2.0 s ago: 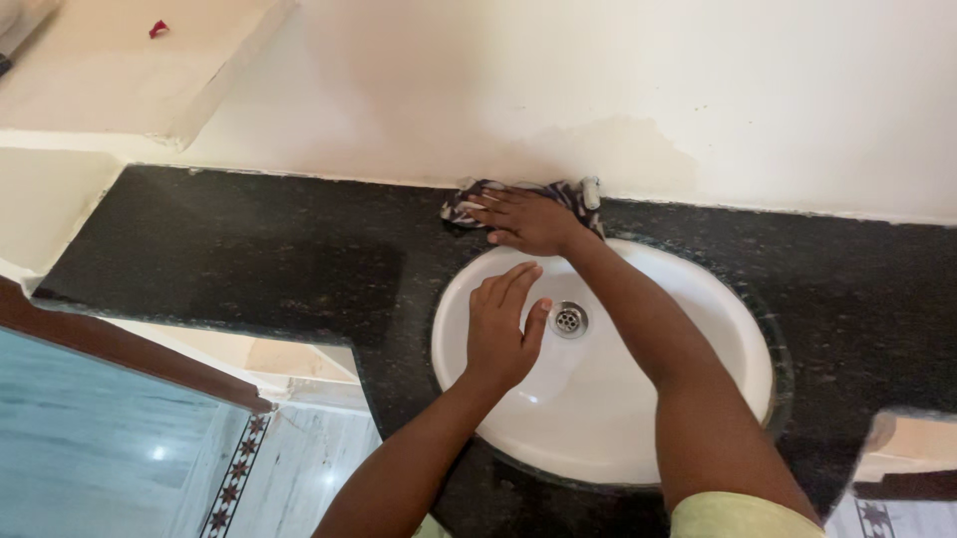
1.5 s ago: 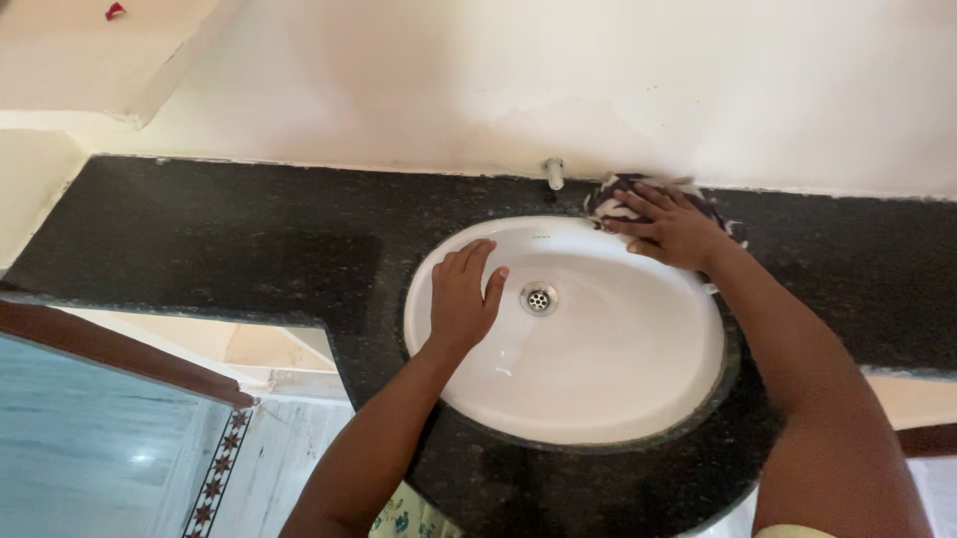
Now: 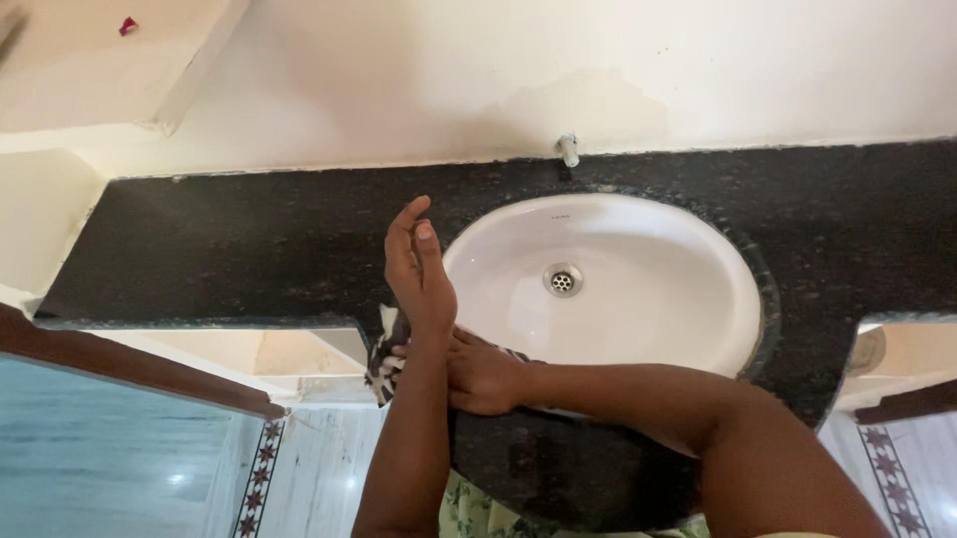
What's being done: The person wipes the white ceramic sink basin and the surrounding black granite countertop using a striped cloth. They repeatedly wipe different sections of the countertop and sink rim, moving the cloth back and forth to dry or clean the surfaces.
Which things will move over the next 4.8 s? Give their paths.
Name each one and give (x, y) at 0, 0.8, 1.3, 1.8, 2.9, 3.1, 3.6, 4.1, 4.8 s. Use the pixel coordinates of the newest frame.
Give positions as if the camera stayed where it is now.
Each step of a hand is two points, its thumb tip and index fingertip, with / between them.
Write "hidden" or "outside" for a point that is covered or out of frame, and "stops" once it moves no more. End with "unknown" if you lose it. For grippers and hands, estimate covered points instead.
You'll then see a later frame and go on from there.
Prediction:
dark and white striped cloth: (401, 356) (532, 204) (710, 258) (588, 392) (625, 282) (666, 305) (557, 399) (412, 293) (501, 240)
left hand: (422, 225)/(424, 202) (468, 226)/(454, 202) (465, 226)/(446, 206) (475, 228)/(461, 205) (501, 238)/(485, 215) (497, 233)/(479, 212) (445, 225)/(441, 201) (437, 233)/(444, 194) (471, 232)/(472, 197)
right hand: (437, 397)/(401, 365) (504, 242)/(478, 220) (668, 304)/(657, 262) (548, 399)/(520, 367) (589, 297)/(586, 263) (627, 340)/(632, 301) (527, 402)/(500, 364) (449, 336)/(438, 308) (483, 273)/(462, 260)

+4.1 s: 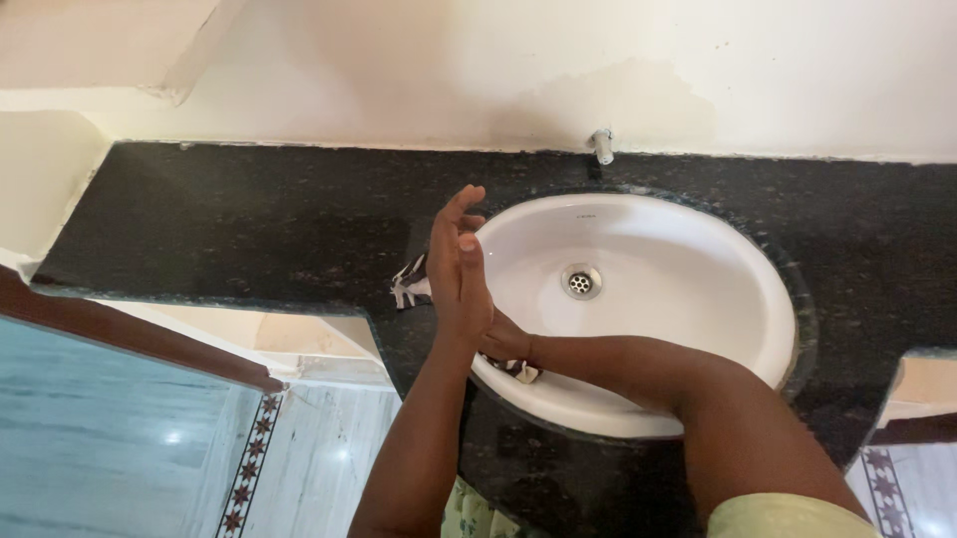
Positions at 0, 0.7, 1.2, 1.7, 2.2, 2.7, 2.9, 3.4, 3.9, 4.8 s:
dark and white striped cloth: (423, 287) (517, 237) (653, 241) (627, 372) (575, 421) (779, 318) (734, 247) (729, 238) (748, 414) (425, 364)
left hand: (466, 236)/(473, 192) (500, 236)/(501, 197) (498, 229)/(485, 201) (515, 245)/(502, 222) (513, 242)/(503, 223) (545, 258)/(537, 238) (551, 262)/(540, 241) (535, 263)/(525, 250) (552, 262)/(545, 240) (358, 252)/(390, 204)
right hand: (458, 334)/(449, 304) (495, 270)/(475, 255) (641, 271)/(608, 244) (587, 392)/(585, 355) (528, 469)/(526, 401) (763, 333)/(748, 307) (710, 260)/(693, 235) (707, 265)/(692, 234) (718, 475)/(709, 405) (391, 423)/(377, 349)

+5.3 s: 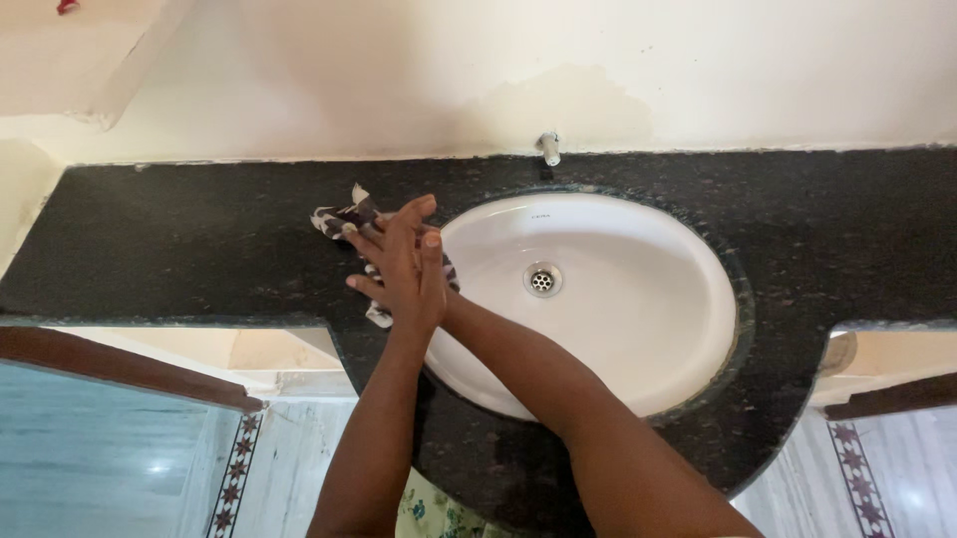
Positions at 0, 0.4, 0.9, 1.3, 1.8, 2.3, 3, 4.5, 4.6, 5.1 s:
dark and white striped cloth: (380, 250) (452, 208) (605, 202) (725, 295) (609, 444) (407, 372) (374, 312) (468, 186) (440, 189) (322, 191)
left hand: (431, 232)/(426, 201) (458, 241)/(454, 217) (456, 243)/(456, 223) (454, 243)/(457, 221) (455, 278)/(465, 229) (434, 361)/(438, 285) (443, 333)/(385, 283) (491, 197)/(492, 158) (466, 194)/(461, 160) (367, 204)/(338, 169)
right hand: (353, 286)/(355, 234) (456, 253)/(437, 221) (606, 242)/(585, 211) (701, 332)/(700, 285) (575, 517)/(575, 432) (388, 442)/(381, 371) (558, 395)/(528, 329) (538, 382)/(508, 357) (539, 382)/(510, 354) (539, 369)/(519, 340)

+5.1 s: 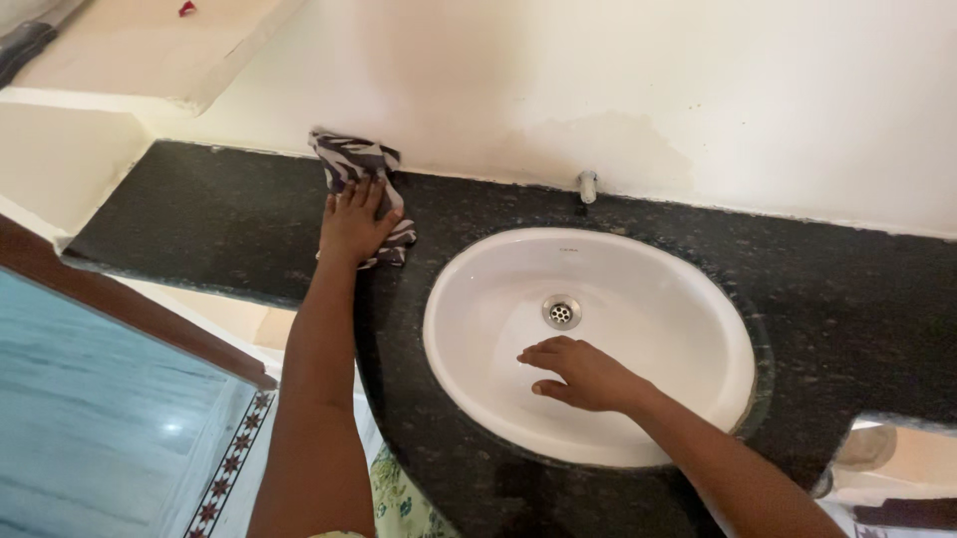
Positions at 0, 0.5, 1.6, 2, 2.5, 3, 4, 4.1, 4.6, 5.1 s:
dark and white striped cloth: (362, 194) (410, 306) (429, 220) (468, 206) (351, 182) (309, 190) (418, 413) (412, 399) (383, 334) (322, 286)
left hand: (401, 212)/(380, 176) (445, 342)/(435, 287) (471, 246)/(453, 196) (498, 232)/(501, 191) (379, 197)/(371, 165) (348, 200)/(325, 171) (458, 425)/(381, 381) (445, 403)/(366, 370) (396, 305)/(382, 304) (340, 256)/(282, 291)
right hand: (535, 391)/(521, 360) (537, 388)/(530, 362) (511, 398)/(497, 375) (525, 380)/(507, 355) (530, 377)/(515, 355) (529, 378)/(513, 354) (525, 381)/(510, 355) (525, 380)/(510, 355) (527, 382)/(512, 353) (518, 361)/(510, 341)

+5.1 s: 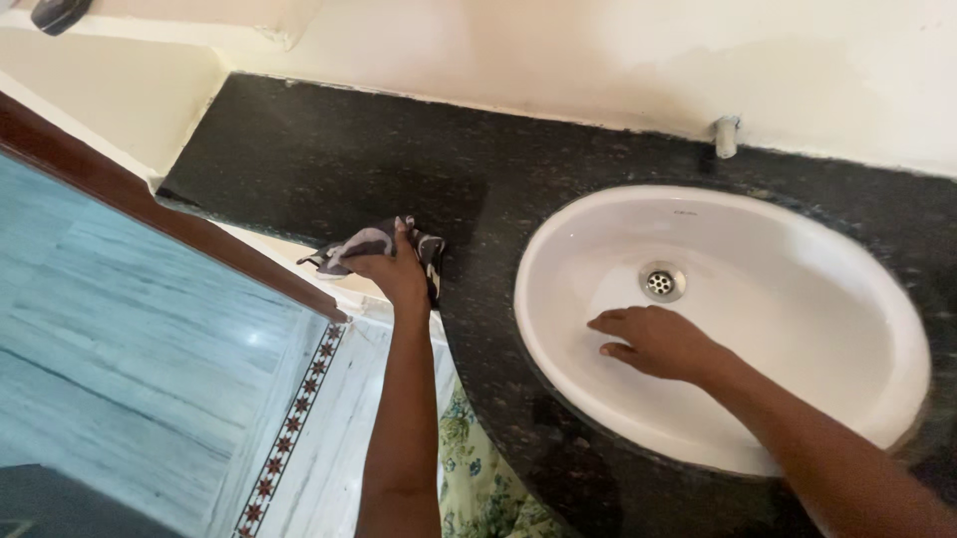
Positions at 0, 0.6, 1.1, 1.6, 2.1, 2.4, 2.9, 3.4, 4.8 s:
dark and white striped cloth: (381, 254) (240, 220) (229, 186) (252, 133) (317, 141) (384, 141) (436, 223) (273, 159) (541, 161)
left hand: (400, 222)/(339, 258) (260, 191)/(204, 210) (270, 140)/(217, 154) (296, 90)/(287, 78) (374, 115)/(338, 92) (443, 139)/(409, 102) (474, 260)/(482, 216) (320, 155)/(305, 129) (619, 157)/(563, 119)
right hand: (603, 352)/(592, 326) (445, 237)/(454, 191) (442, 236)/(453, 190) (439, 237)/(448, 189) (436, 223)/(443, 179) (478, 182)/(499, 136) (487, 170)/(506, 135) (468, 182)/(482, 159) (647, 311)/(642, 304)

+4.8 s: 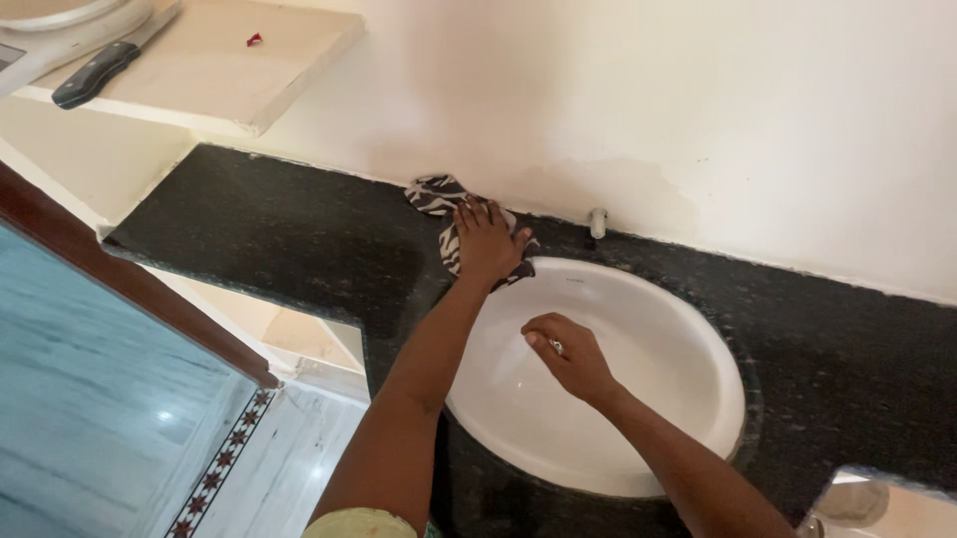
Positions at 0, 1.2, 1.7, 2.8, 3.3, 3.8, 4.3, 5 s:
dark and white striped cloth: (470, 227) (389, 220) (193, 228) (425, 373) (369, 309) (212, 244) (214, 214) (378, 204)
left hand: (527, 229)/(488, 198) (410, 227)/(397, 198) (239, 211)/(199, 211) (472, 407)/(438, 345) (415, 323)/(370, 282) (254, 225)/(193, 226) (267, 190)/(221, 187) (435, 196)/(389, 177)
right hand: (528, 335)/(527, 331) (544, 350)/(539, 343) (534, 357)/(532, 343) (534, 353)/(532, 341) (536, 359)/(531, 345) (537, 358)/(531, 344) (524, 359)/(520, 348) (527, 370)/(520, 354)

